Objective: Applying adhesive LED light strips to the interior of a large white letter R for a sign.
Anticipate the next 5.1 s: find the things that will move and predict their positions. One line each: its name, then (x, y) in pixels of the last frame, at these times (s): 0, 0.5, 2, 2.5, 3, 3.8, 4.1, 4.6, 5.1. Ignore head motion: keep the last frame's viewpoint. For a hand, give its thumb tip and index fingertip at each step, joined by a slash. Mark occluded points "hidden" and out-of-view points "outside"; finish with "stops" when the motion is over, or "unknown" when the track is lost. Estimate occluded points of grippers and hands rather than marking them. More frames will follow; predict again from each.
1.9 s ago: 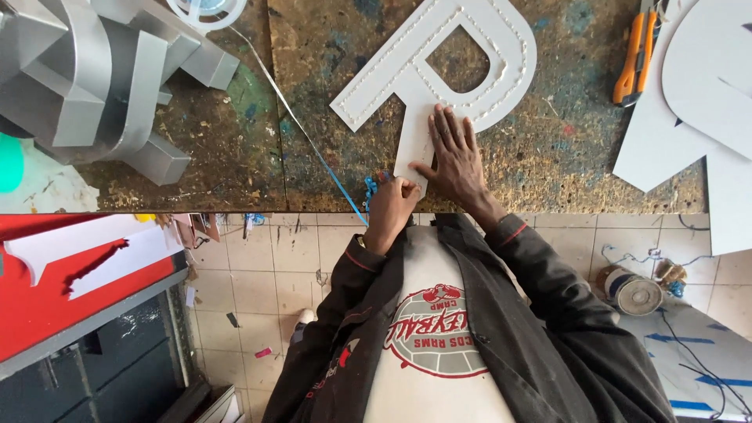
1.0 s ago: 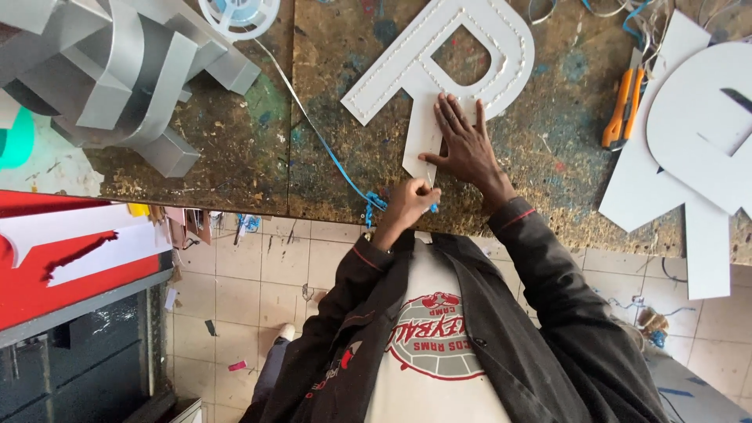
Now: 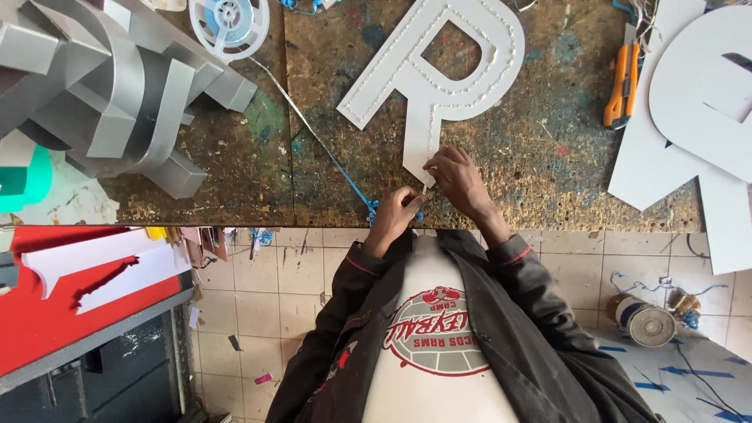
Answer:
large white letter R with LEDs: (432, 78) (432, 78) (432, 78) (432, 78) (432, 78) (432, 78) (441, 81) (461, 82) (439, 89)
white LED strip: (320, 143) (317, 140) (322, 147) (316, 134) (318, 147) (317, 133) (313, 127) (318, 130) (369, 112)
curly blue backing tape: (372, 209) (368, 206) (387, 200) (368, 192) (370, 214) (374, 199) (370, 198) (370, 220) (389, 208)
left hand: (423, 195)/(419, 203) (421, 190)/(419, 195) (412, 157)/(403, 156) (314, 136)/(315, 117) (400, 146)/(408, 135) (417, 154)/(415, 156) (404, 156)/(406, 149) (443, 166)/(438, 162) (489, 152)/(496, 147)
right hand: (427, 173)/(427, 171) (424, 183)/(421, 182) (430, 177)/(442, 174) (431, 178)/(443, 179) (430, 178)/(442, 179) (430, 179)/(433, 172) (410, 171)/(418, 160) (436, 176)/(456, 136) (502, 164)/(506, 123)

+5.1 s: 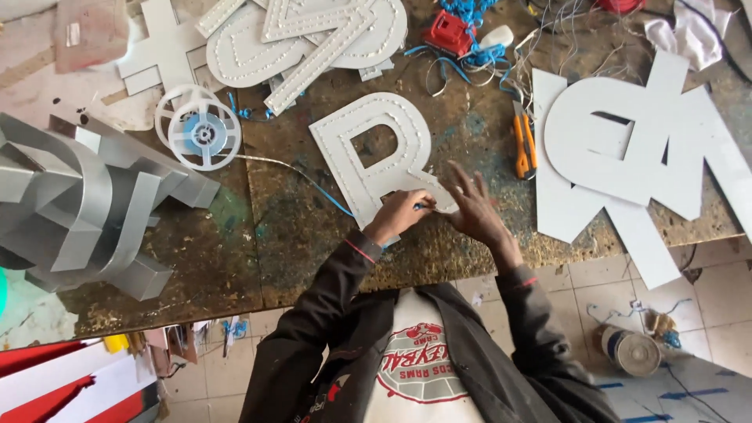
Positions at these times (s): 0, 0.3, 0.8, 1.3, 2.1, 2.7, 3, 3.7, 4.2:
white LED strip: (322, 190) (319, 184) (324, 180) (317, 174) stops
curly blue backing tape: (352, 272) (362, 264) (378, 249) (379, 243) (378, 239) (388, 235) (391, 226) stops
left hand: (431, 209)/(436, 204) (436, 194)/(445, 193) (431, 186)/(443, 178) (422, 171)/(427, 169) (431, 172)/(426, 176) (426, 168)/(424, 170) (424, 170)/(422, 173) (427, 169)/(419, 171) (419, 168)/(413, 169)
right hand: (445, 218)/(439, 184) (444, 200)/(441, 199) (443, 195)/(443, 195) (449, 186)/(447, 184) (447, 187)/(447, 185) (452, 178)/(450, 177) (451, 181)/(451, 179) (453, 181)/(452, 171) (453, 182)/(452, 177)

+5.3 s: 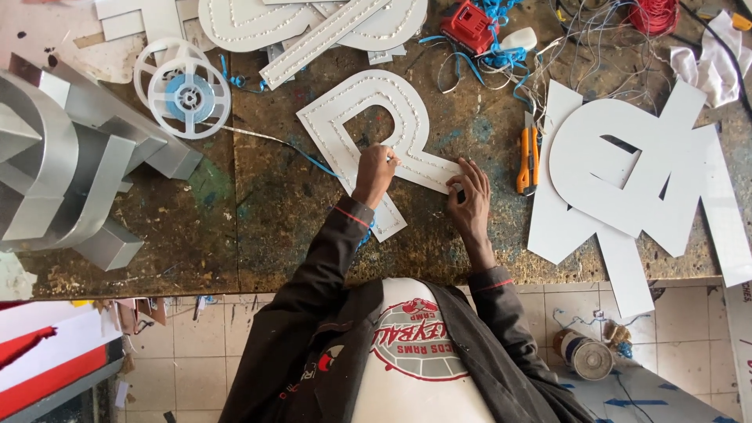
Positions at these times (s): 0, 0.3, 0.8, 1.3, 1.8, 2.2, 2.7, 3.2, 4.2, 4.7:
white LED strip: (310, 157) (310, 157) (307, 157) (306, 159) (317, 180) (311, 184) (295, 177) (296, 177) (284, 170) (280, 167)
curly blue backing tape: (367, 235) (369, 235) (360, 235) (316, 232) (291, 196) stops
left hand: (400, 159)/(394, 160) (401, 157)/(396, 161) (393, 153)/(388, 154) (277, 157)/(277, 156) (383, 158)/(381, 154) (382, 159)/(380, 159) (377, 165)/(381, 173) (377, 164)/(381, 165) (363, 176)/(360, 176) (363, 175)/(359, 178)
right hand: (450, 189)/(449, 185) (450, 189)/(449, 184) (401, 169)/(405, 162) (394, 163)/(399, 160) (403, 154)/(405, 150) (391, 166)/(394, 161) (395, 165)/(391, 162) (391, 160)/(389, 159) (391, 163)/(388, 156) (397, 159)/(391, 141)

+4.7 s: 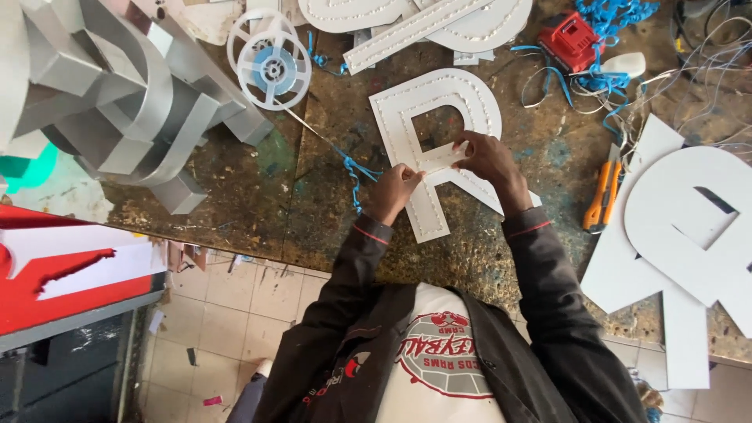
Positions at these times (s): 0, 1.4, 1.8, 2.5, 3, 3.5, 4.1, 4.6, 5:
orange utility knife: (603, 192) (603, 192) (606, 181) (485, 194) (471, 175) (475, 195) (439, 200) stops
right hand: (457, 167)/(455, 148) (434, 189)/(450, 165) (579, 198)/(602, 185) (471, 187)/(491, 180) (452, 172)/(477, 165) (461, 190)/(476, 182) (431, 206)/(439, 198) (432, 206)/(442, 204) (429, 204)/(438, 199)

